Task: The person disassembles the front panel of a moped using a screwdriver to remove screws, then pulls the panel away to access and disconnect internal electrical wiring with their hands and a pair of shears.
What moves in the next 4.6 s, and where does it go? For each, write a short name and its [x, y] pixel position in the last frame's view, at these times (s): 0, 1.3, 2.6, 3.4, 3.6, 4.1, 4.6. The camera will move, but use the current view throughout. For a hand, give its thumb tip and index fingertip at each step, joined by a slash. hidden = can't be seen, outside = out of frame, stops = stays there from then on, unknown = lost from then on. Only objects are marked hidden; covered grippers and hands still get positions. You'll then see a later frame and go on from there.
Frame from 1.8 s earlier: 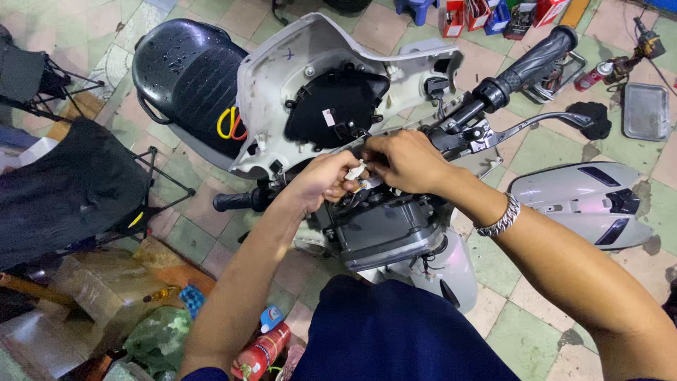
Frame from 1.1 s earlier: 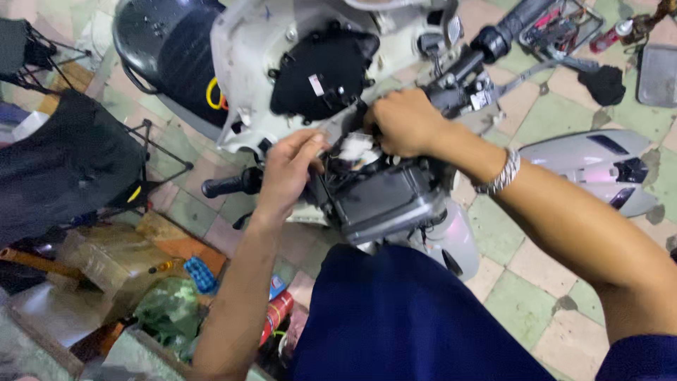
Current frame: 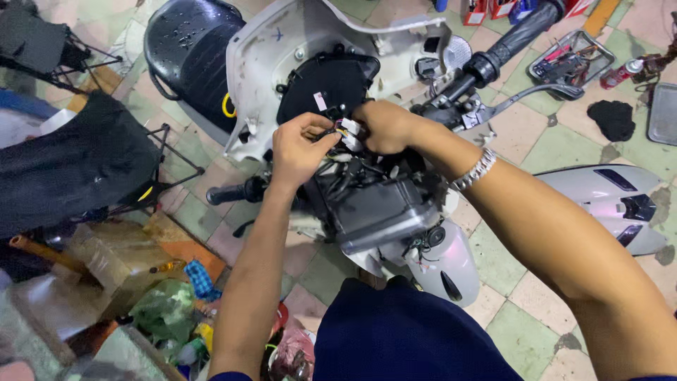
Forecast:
white multi-wire connector bundle: [348, 132] [353, 131] [339, 87] stops
thin gray wire with white socket: hidden hidden [435, 156] [415, 150] [405, 161] [442, 145] [475, 195]
left hand: [338, 136]/[330, 126] [341, 126]/[337, 113] [396, 261]/[397, 251] [436, 251]/[436, 242] [435, 251]/[434, 243] [416, 131]/[424, 143] [452, 209]/[448, 211]
right hand: [369, 141]/[360, 129] [372, 174]/[376, 167] [439, 154]/[432, 142] [419, 172]/[421, 181] [411, 182]/[415, 192] [437, 181]/[434, 182] [487, 186]/[496, 178]

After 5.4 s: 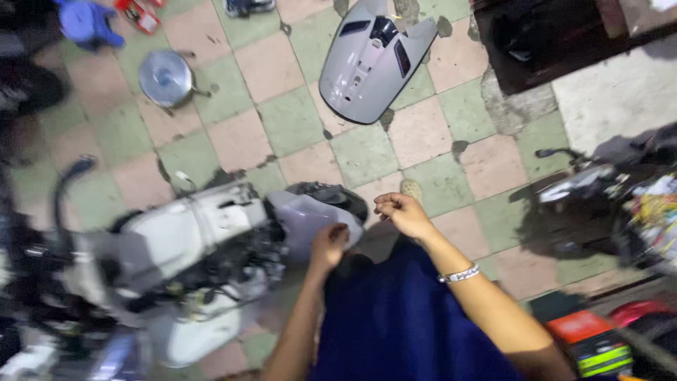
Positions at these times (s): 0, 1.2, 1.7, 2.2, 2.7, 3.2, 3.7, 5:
black cable with white plug: hidden [346, 350] [346, 350] [360, 341] [364, 332] [356, 366] [367, 348] [325, 303]
left hand: [346, 233]/[346, 228] [393, 353]/[391, 351] [340, 368]/[335, 375] [349, 359]/[351, 356] outside outside outside outside
right hand: [380, 207]/[375, 203] [382, 357]/[381, 354] [366, 372]/[366, 370] [366, 361]/[367, 354] outside outside outside [357, 341]/[343, 335]

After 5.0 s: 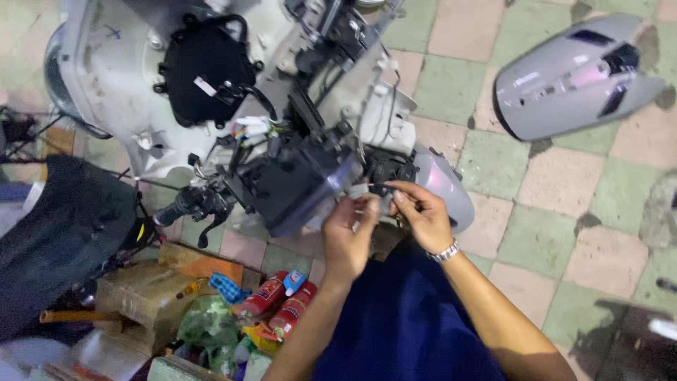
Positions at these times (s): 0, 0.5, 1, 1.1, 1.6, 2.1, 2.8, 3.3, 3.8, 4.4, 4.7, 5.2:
white multi-wire connector bundle: [252, 128] [252, 128] [252, 128] [252, 128] [252, 128] [232, 139] [266, 98] [292, 127] stops
black cable with white plug: [372, 190] hidden hidden hidden hidden [352, 161] [334, 138] [322, 134] [171, 97] [195, 166] [307, 155] [420, 140]
thin gray wire with white socket: [395, 90] hidden hidden hidden hidden hidden hidden hidden [432, 123] [448, 81] [439, 139] [428, 130]
left hand: [375, 204]/[376, 200] [387, 224]/[381, 212] [388, 239]/[388, 224] [386, 243]/[386, 229] [340, 286]/[343, 255] [273, 158]/[259, 144] [310, 128]/[297, 118] [317, 124]/[301, 125] [168, 83]/[153, 77] [167, 154]/[162, 127] [275, 151]/[271, 115] [430, 142]/[410, 118]
right hand: [396, 200]/[388, 190] [410, 174]/[404, 175] [402, 176]/[402, 182] [404, 176]/[403, 182] [401, 178]/[400, 182] [385, 151]/[381, 153] [401, 163]/[393, 160] [379, 167]/[374, 156] [447, 117]/[443, 110] [452, 75]/[446, 71] [446, 131]/[436, 108] [441, 127]/[432, 96]

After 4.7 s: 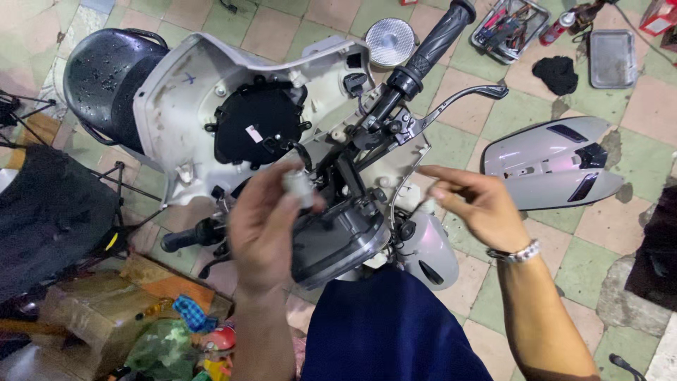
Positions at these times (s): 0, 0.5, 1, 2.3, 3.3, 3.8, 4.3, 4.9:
black cable with white plug: [300, 190] [417, 194] [401, 173] stops
thin gray wire with white socket: [427, 194] [422, 186] [417, 180] [421, 168] stops
left hand: [291, 197]/[291, 164] [426, 201]/[410, 177] [415, 173]/[406, 174] [402, 181]/[430, 139] [402, 179]/[433, 142] stops
right hand: [438, 191]/[430, 168] [434, 187]/[428, 158] [418, 197]/[419, 168] [425, 183]/[428, 155] stops

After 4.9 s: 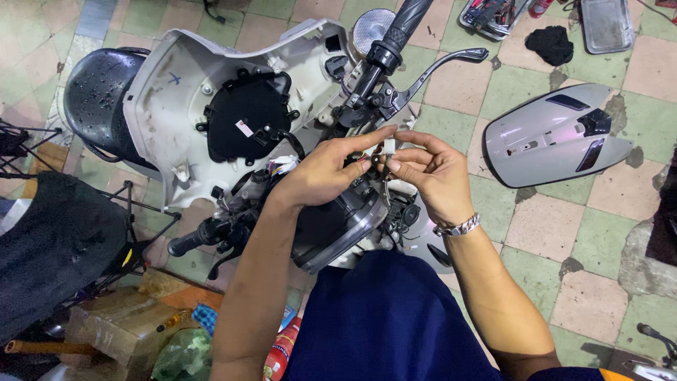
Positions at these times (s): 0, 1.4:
black cable with white plug: [364, 157] [355, 141]
left hand: [366, 166]/[391, 126] [354, 152]/[372, 126]

